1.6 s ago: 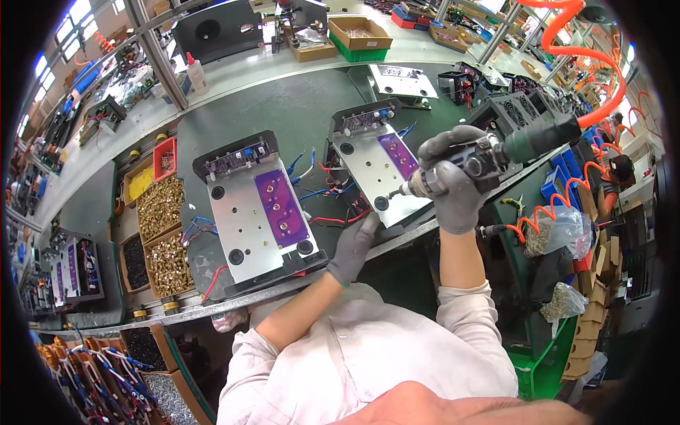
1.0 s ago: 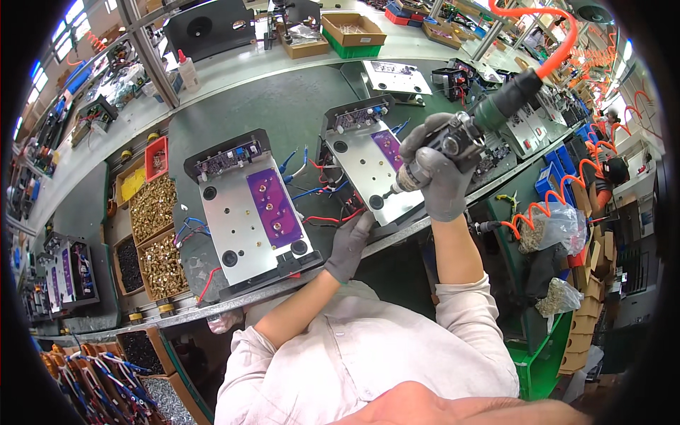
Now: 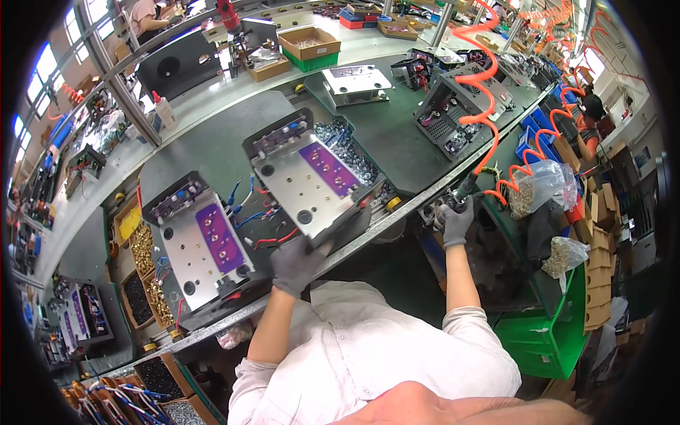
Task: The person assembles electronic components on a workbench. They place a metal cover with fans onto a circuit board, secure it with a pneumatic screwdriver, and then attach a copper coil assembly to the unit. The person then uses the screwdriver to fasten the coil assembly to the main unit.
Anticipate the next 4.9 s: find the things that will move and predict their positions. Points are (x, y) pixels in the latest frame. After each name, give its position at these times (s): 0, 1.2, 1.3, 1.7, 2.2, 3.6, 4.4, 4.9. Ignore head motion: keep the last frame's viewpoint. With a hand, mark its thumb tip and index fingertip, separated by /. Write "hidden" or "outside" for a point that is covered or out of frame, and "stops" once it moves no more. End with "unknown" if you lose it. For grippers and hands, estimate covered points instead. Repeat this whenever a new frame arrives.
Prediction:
green and silver pneumatic screwdriver: (448, 204) hidden hidden hidden hidden (451, 223) stops
chassis with silver plate and purple board: (310, 178) (144, 287) stops
dark green conveyor pallet: (239, 197) (144, 296) (144, 296) (120, 265) stops
dark green conveyor pallet: (409, 125) (409, 125) (409, 125) (409, 125) (409, 125) (409, 125) (407, 116) (393, 123)
left hand: (328, 245)/(313, 246) (221, 355)/(226, 354) (194, 373)/(201, 369) (144, 405)/(133, 388) (233, 312)/(230, 308) (212, 295)/(223, 298) stops
right hand: (445, 206)/(457, 195) (251, 292)/(241, 273) (241, 293)/(235, 275) (221, 303)/(215, 289) (293, 205)/(287, 192) (366, 140)/(364, 144) (370, 136)/(373, 134) (362, 166)/(363, 148)

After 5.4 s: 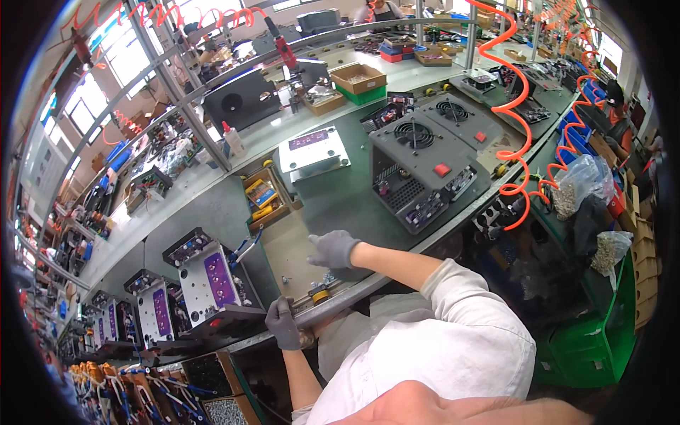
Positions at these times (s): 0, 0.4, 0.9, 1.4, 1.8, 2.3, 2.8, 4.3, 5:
dark green conveyor pallet: (367, 202) (338, 210) stops
black metal cover with fan and red switch: (420, 170) (420, 170) (332, 193) (311, 189) stops
black metal cover with fan and red switch: (465, 133) (409, 164) (398, 160) (376, 156) stops
copper coil with wires: hidden hidden hidden hidden hidden hidden hidden (258, 292) (365, 293)
left hand: (281, 299)/(291, 301) (353, 276)/(335, 261) (351, 250)/(332, 232) (329, 251)/(314, 230) (279, 296)/(265, 278) (116, 371)/(94, 369) (108, 368)/(91, 372) (260, 298)/(265, 282) (360, 295)/(369, 275)
right hand: (318, 256)/(317, 235) (411, 206)/(417, 196) (417, 190)/(418, 186) (402, 186)/(402, 179) (375, 244)/(367, 241) (352, 253)/(348, 243) (351, 255)/(347, 249) (350, 246)/(340, 236) (341, 234)/(337, 223)

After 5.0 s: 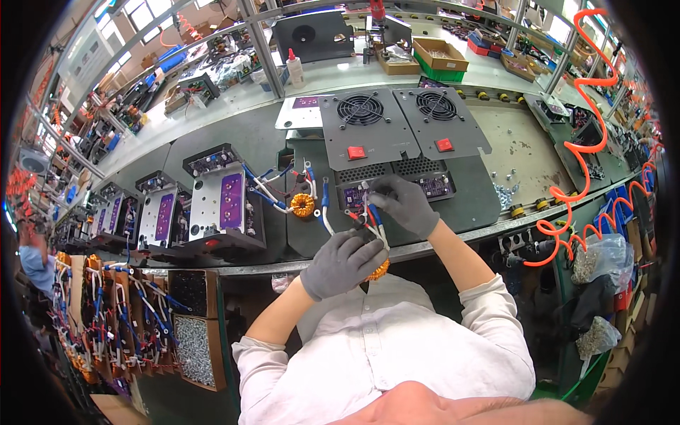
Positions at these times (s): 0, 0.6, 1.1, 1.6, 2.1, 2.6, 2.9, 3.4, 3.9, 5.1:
copper coil with wires: (374, 266) (358, 229) (364, 222) (382, 187) stops
left hand: (368, 265)/(386, 249) (353, 235)/(366, 215) (358, 227)/(370, 209) (380, 183)/(388, 173) (379, 179)/(386, 169) (376, 185)/(386, 170) (371, 190)/(383, 173) (371, 186)/(384, 173) (369, 190)/(382, 174) (369, 192)/(379, 174)
right hand: (374, 197)/(374, 184) (375, 178)/(378, 167) (372, 172)/(370, 160) (392, 144)/(391, 136) (388, 137)/(388, 129) (392, 136)/(392, 128) (385, 137)/(386, 129) (385, 135)/(386, 127) (377, 133)/(378, 124) (381, 132)/(380, 124)

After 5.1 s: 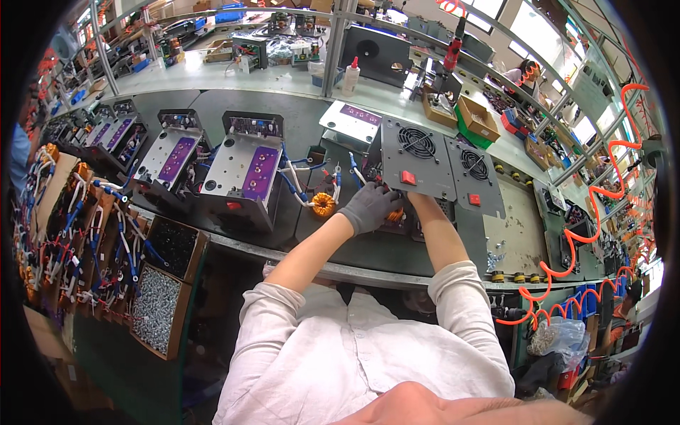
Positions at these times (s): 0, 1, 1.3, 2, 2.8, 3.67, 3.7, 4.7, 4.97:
black metal cover with fan and red switch: (414, 168) (414, 168) (414, 168) (414, 168) (414, 168) (414, 168) (414, 168) (401, 152) (392, 161)
black metal cover with fan and red switch: (473, 186) (468, 190) (469, 189) (455, 189) (457, 190) (457, 190) (457, 190) (450, 172) (436, 181)
copper coil with wires: (323, 204) (340, 231) (406, 261) (443, 237) (441, 224) stops
left hand: (382, 215)/(397, 203) (343, 245)/(350, 208) (403, 274)/(420, 241) (440, 248)/(448, 218) (449, 234)/(445, 210) (448, 236)/(444, 213) (448, 236)/(445, 212) (431, 235)/(417, 212) (425, 236)/(412, 211)
right hand: (406, 166)/(408, 159) (442, 217)/(441, 212) (439, 218)/(437, 209) (447, 203)/(449, 199) (443, 189)/(445, 183) (446, 188)/(446, 181) (446, 187)/(446, 180) (438, 98)/(440, 99) (483, 181)/(487, 168)

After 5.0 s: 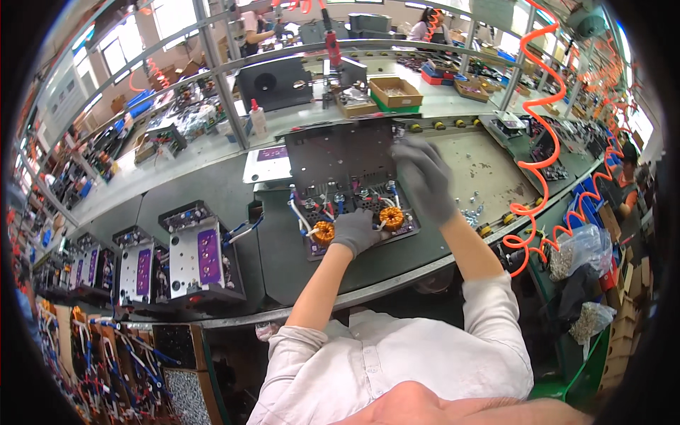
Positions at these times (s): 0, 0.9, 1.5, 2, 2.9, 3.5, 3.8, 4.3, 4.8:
black pneumatic nut driver: hidden (539, 264) (455, 189) (423, 164) (419, 159) (374, 158) (372, 157) (377, 157) (382, 151)
black metal cover with fan and red switch: (375, 178) (381, 177) (389, 201) (389, 199) stops
copper coil with wires: (391, 219) (397, 221) (400, 251) (403, 252) (398, 246) stops
left hand: (389, 235)/(367, 218) (399, 237)/(390, 213) (400, 263)/(397, 238) (403, 264)/(399, 240) (400, 246)/(388, 223) (374, 211)/(368, 214) (374, 211)/(366, 214) (371, 162)/(359, 155) (394, 161)/(375, 146)
right hand: (405, 165)/(402, 151) (519, 267)/(524, 264) (427, 197)/(434, 183) (403, 174)/(411, 167) (402, 170)/(410, 164) (360, 172)/(367, 161) (360, 172)/(368, 160) (359, 172)/(368, 163) (360, 175)/(366, 169)

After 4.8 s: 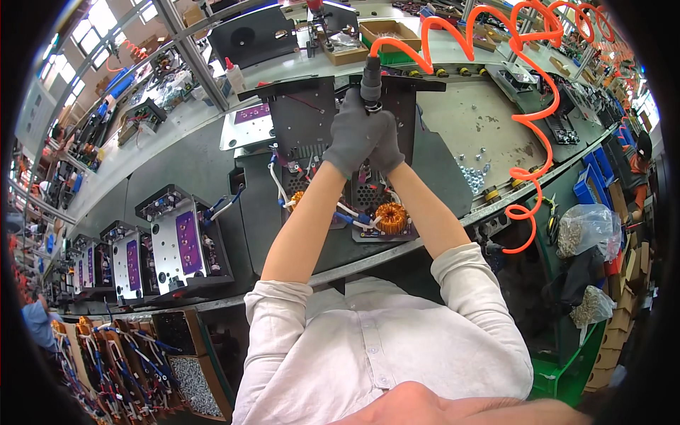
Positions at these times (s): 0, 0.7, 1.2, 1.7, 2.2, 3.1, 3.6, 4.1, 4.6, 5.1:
black pneumatic nut driver: (371, 104) (371, 103) (366, 104) (360, 110) (357, 108) (362, 108) (365, 105) (327, 113) (330, 121) (301, 135)
black metal cover with fan and red switch: (304, 147) (304, 147) (304, 147) (304, 147) (304, 147) (304, 147) (306, 145) (308, 156) (310, 166) (312, 183)
copper coil with wires: (299, 201) (299, 201) (299, 201) (299, 201) (299, 201) (306, 203) (309, 203) (322, 217) (332, 232) (332, 240)
left hand: (385, 116)/(362, 99) (387, 118)/(373, 99) (365, 113)/(350, 100) (373, 173)/(359, 174) (373, 173)/(360, 174) (349, 174)/(340, 170) (317, 216)/(309, 185) (328, 225)/(319, 204) (342, 240)/(324, 221) (278, 173)/(280, 170)
right hand: (346, 133)/(353, 124) (348, 125)/(356, 113) (345, 129)/(350, 117) (343, 128)/(347, 121) (341, 126)/(346, 115) (343, 126)/(350, 115) (339, 124)/(344, 111) (308, 132)/(313, 120) (312, 143)/(312, 135) (276, 154)/(276, 145)

